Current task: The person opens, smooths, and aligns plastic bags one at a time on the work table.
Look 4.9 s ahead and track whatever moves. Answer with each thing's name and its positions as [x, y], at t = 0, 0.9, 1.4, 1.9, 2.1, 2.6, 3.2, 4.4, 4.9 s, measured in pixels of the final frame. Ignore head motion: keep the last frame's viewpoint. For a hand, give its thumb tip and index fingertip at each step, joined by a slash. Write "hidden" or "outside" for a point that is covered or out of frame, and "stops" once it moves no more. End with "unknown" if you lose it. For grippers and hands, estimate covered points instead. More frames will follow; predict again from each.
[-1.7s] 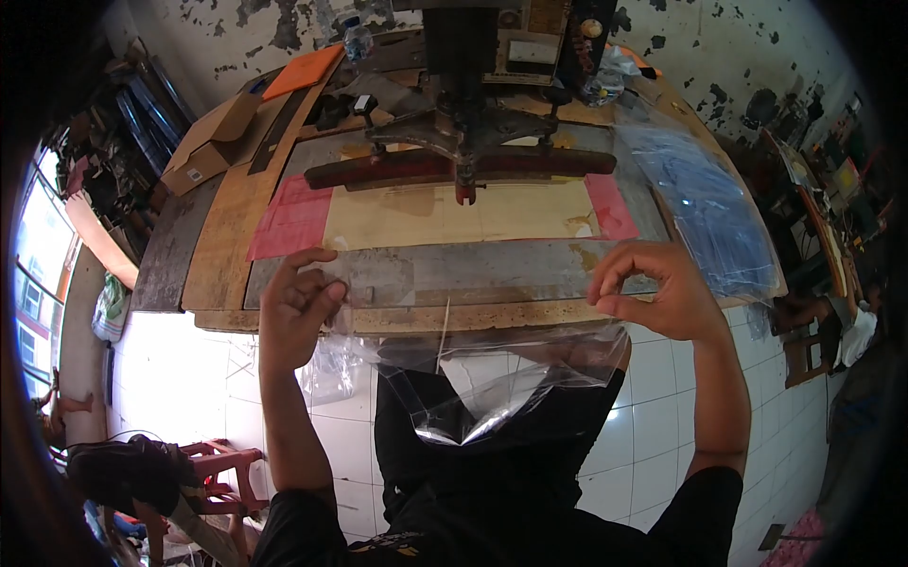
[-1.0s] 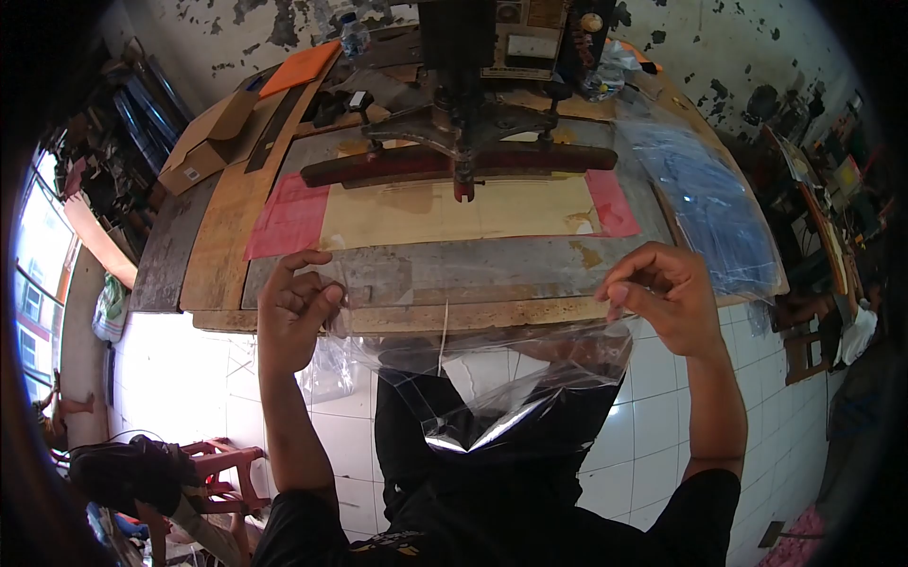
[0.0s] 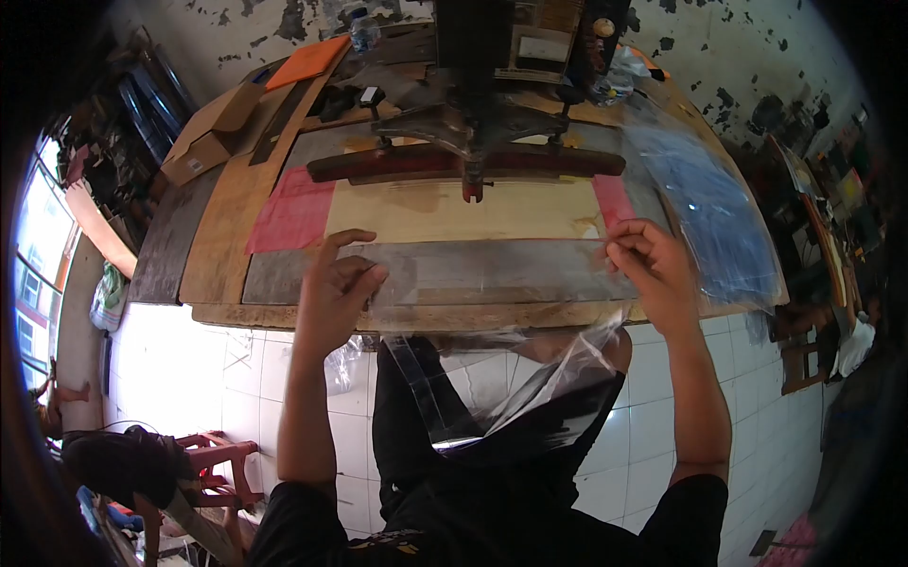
clear plastic bag: [494, 344] [483, 314] [485, 304] [492, 285] [491, 281] [491, 284] [492, 283] [476, 280] [483, 279]
left hand: [381, 270]/[369, 239] [388, 228]/[394, 211] [407, 252]/[397, 205] [407, 240]/[405, 202] [405, 241]/[408, 204] [395, 235]/[408, 208] [397, 235]/[409, 206] [399, 234]/[403, 206] [402, 230]/[401, 204]
right hand: [612, 247]/[610, 234] [561, 208]/[558, 202] [566, 220]/[559, 202] [566, 217]/[562, 192] [564, 228]/[560, 191] [571, 224]/[559, 196] [573, 222]/[559, 192] stops

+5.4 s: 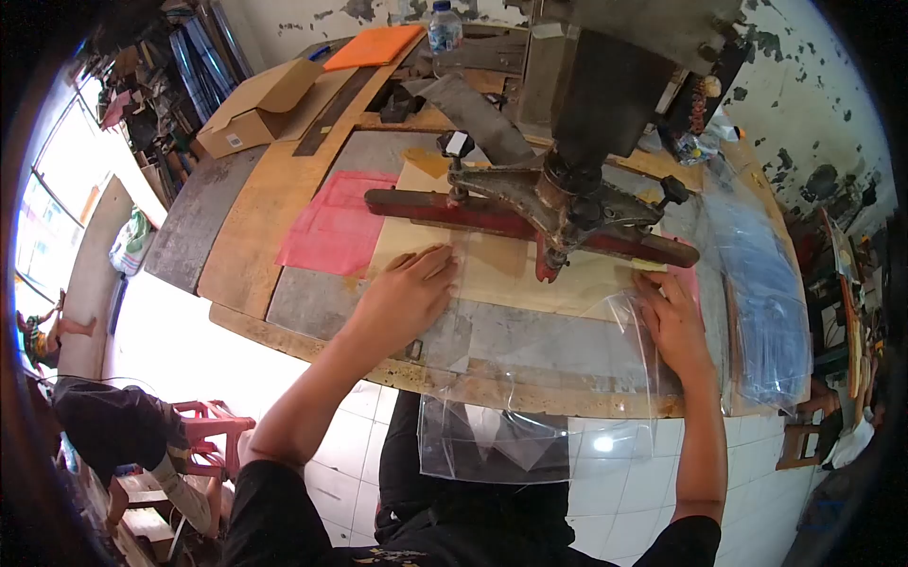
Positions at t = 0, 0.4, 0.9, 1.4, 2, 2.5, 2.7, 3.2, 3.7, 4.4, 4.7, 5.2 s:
clear plastic bag: [539, 366] [542, 377] [545, 379] [545, 379] [545, 379] [545, 379] [545, 379] [545, 379] [541, 370] [528, 408] [562, 439] [543, 455]
left hand: [447, 293]/[456, 265] [426, 310]/[431, 287] [418, 311]/[419, 296] [420, 315]/[413, 315] [408, 321]/[411, 325] [407, 319]/[411, 322] [407, 319]/[410, 321] [408, 318]/[411, 313] [408, 317]/[408, 309] [393, 299]/[402, 290] [451, 356]/[444, 326] [411, 356]/[406, 312]
right hand: [643, 309]/[641, 279] [659, 348]/[662, 328] [665, 350]/[668, 336] [675, 348]/[679, 345] [675, 352]/[679, 355] [676, 349]/[681, 354] [679, 349]/[681, 356] [672, 348]/[677, 350] [669, 339]/[673, 336] [669, 346]/[668, 339] [695, 421]/[695, 407] [688, 452]/[698, 434]

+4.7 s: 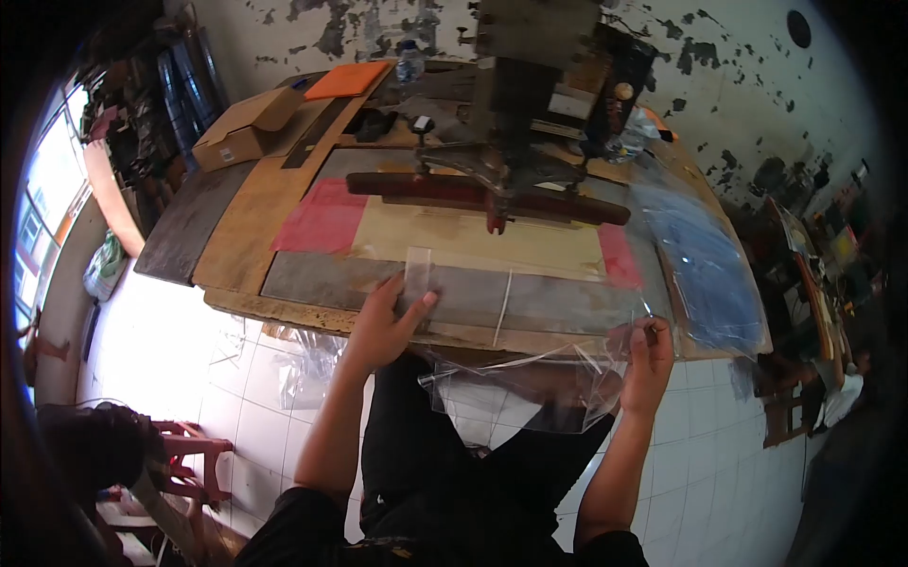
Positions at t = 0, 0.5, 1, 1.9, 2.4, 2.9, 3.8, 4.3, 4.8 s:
clear plastic bag: [522, 354] [505, 351] [507, 348] [502, 337] [508, 332] [509, 350] [533, 416] [519, 421] [520, 423]
left hand: [422, 292]/[415, 274] [392, 281]/[387, 254] [395, 283]/[388, 251] [424, 287]/[422, 264] [429, 277]/[417, 259] [531, 390]/[507, 334] [572, 395]/[578, 386] [560, 385]/[567, 371] [551, 382]/[552, 371]
right hand: [637, 329]/[636, 322] [631, 337]/[638, 326] [621, 365]/[637, 346] [616, 312]/[622, 301] [615, 313]/[621, 303] [599, 334]/[609, 323] [579, 398]/[623, 345] [550, 401]/[575, 357] [547, 397]/[563, 363]

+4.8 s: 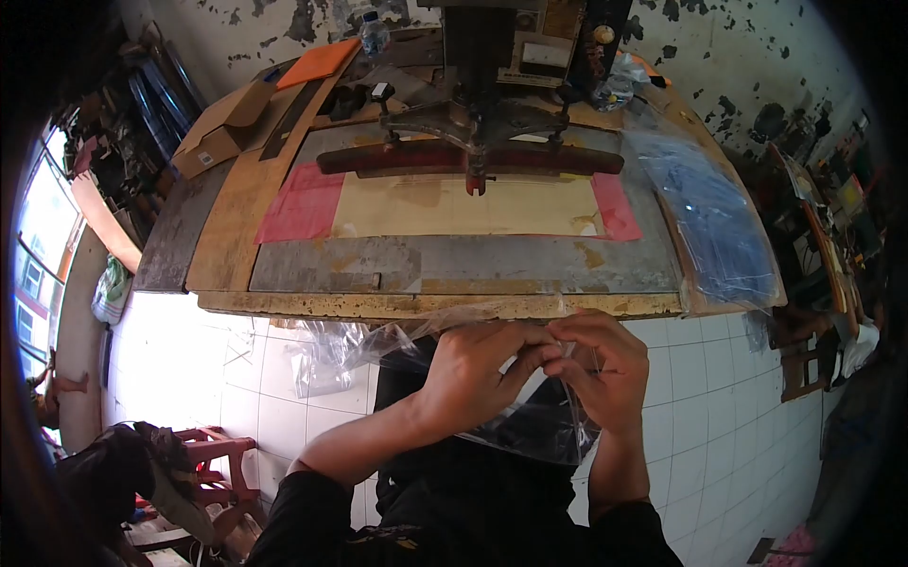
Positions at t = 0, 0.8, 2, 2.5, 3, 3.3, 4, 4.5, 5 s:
clear plastic bag: [514, 400] [509, 376] [506, 304] [501, 304] stops
left hand: [544, 354]/[544, 340] [504, 359]/[496, 316] [429, 271]/[421, 254] [416, 244]/[417, 246] [416, 248]/[415, 228] [418, 248]/[416, 229] [413, 246]/[414, 230] [407, 241]/[407, 227] [407, 239]/[406, 225]
right hand: [541, 370]/[556, 331] [578, 327]/[584, 314] [602, 240]/[597, 248] [604, 236]/[598, 243] [602, 237]/[597, 243] [601, 238]/[597, 242] [601, 238]/[599, 242] [604, 246]/[601, 246] [601, 250]/[601, 248]

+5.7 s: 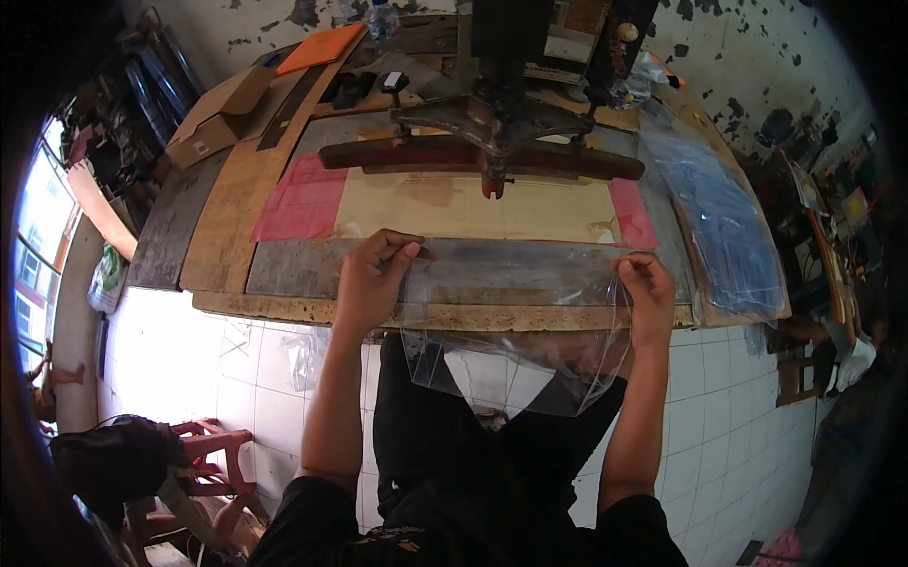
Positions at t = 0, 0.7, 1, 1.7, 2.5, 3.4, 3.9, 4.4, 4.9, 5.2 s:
clear plastic bag: [514, 326] [509, 318] [510, 325] [508, 357] [505, 282] [503, 285] [503, 280] [504, 275] [494, 273] [497, 272]
left hand: [416, 245]/[416, 245] [407, 318]/[405, 323] [402, 319]/[402, 323] [391, 285]/[391, 289] [411, 197]/[406, 193] [404, 208]/[411, 194] [406, 194]/[408, 187] stops
right hand: [622, 265]/[621, 263] [612, 322]/[615, 312] [621, 319]/[619, 310] [628, 302]/[627, 301] [576, 203]/[584, 201] [590, 217]/[575, 202] [585, 206]/[572, 192] stops

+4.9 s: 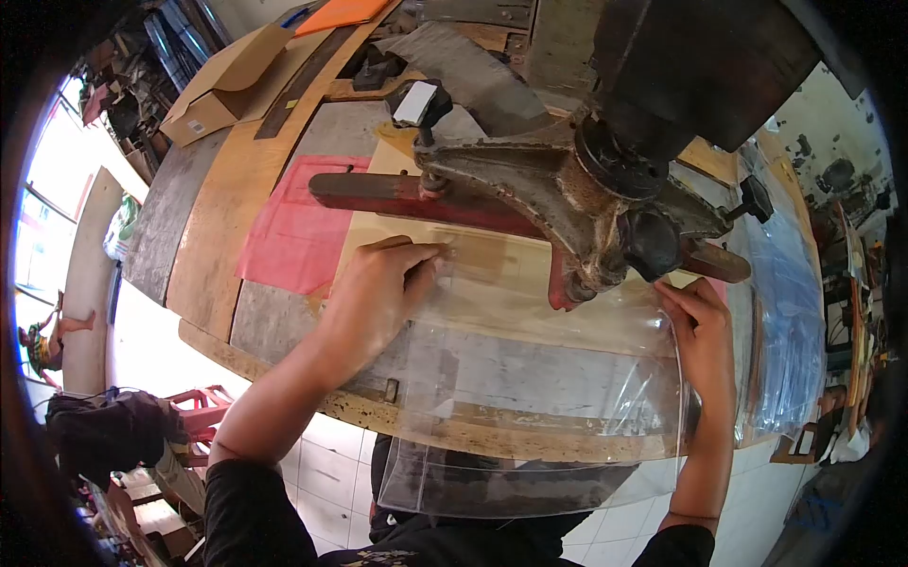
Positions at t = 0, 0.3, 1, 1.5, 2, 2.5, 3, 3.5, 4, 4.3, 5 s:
clear plastic bag: [536, 386] [540, 385] [550, 376] [560, 386] stops
left hand: [437, 264]/[441, 247] [439, 261]/[441, 248] [421, 308]/[428, 284] [397, 376]/[392, 355] [383, 368]/[379, 360] [380, 367]/[376, 364] [381, 368]/[373, 365] [380, 368]/[372, 365] [377, 371]/[370, 369] [377, 371]/[370, 370] [405, 394]/[397, 363]
right hand: [670, 305]/[661, 282] [668, 306]/[661, 283] [690, 347]/[686, 326] [713, 397]/[713, 383] [722, 396]/[715, 394] [720, 396]/[720, 392] [711, 399]/[728, 381] [711, 397]/[726, 380] [711, 397]/[722, 383] [712, 399]/[721, 389] [704, 334]/[695, 321]

